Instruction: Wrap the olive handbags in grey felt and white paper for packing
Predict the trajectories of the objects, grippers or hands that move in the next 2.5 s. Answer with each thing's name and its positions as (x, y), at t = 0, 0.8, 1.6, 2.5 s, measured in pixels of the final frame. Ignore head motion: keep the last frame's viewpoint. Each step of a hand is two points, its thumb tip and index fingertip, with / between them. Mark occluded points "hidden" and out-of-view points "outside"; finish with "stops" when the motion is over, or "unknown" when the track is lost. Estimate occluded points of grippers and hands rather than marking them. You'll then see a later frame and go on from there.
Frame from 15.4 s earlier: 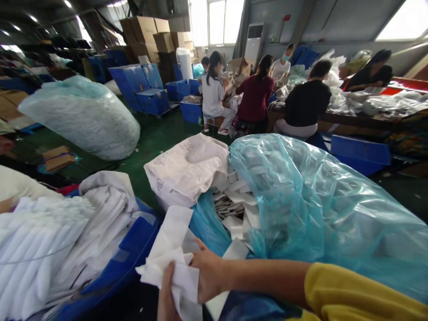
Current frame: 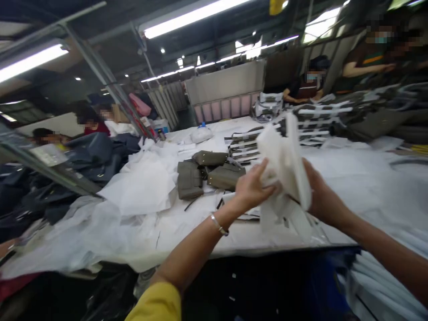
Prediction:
bunch of white foam strips: (284, 169) (346, 138) (321, 162) (321, 162)
left hand: (273, 188)/(267, 161) (346, 139)/(345, 117) (269, 199)/(264, 186) (331, 154)/(321, 156)

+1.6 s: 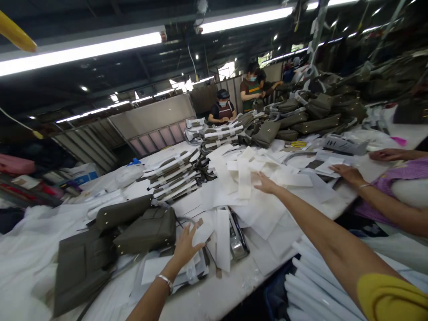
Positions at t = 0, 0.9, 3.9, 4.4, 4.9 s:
left hand: (201, 243)/(196, 225) (221, 183)/(222, 183) unknown
right hand: (251, 182)/(252, 177) outside/(226, 310) unknown

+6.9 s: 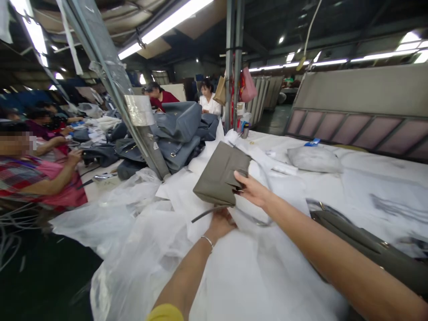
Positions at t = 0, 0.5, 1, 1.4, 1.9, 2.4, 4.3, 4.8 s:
olive handbag: (348, 234) (363, 246) (349, 232) (272, 185) (237, 260) (234, 257) (255, 273) (255, 273)
olive handbag: hidden (320, 249) (320, 249) (320, 249) (328, 237) (337, 212) (316, 234) (316, 234)
olive handbag: (388, 276) (388, 276) (388, 276) (388, 276) (388, 276) (388, 276) (257, 222) (226, 216)
left hand: (238, 224)/(234, 214) (234, 222)/(230, 218) (246, 277)/(248, 253) (244, 266)/(240, 248) (207, 265)/(195, 249) (241, 290)/(247, 262) (242, 222)/(211, 198) (253, 252)/(244, 234)
right hand: (237, 176)/(237, 172) (368, 281)/(362, 250) (380, 236)/(378, 235) (305, 208)/(299, 199) (321, 262)/(327, 236) (359, 219)/(360, 223) outside/(349, 271) unknown

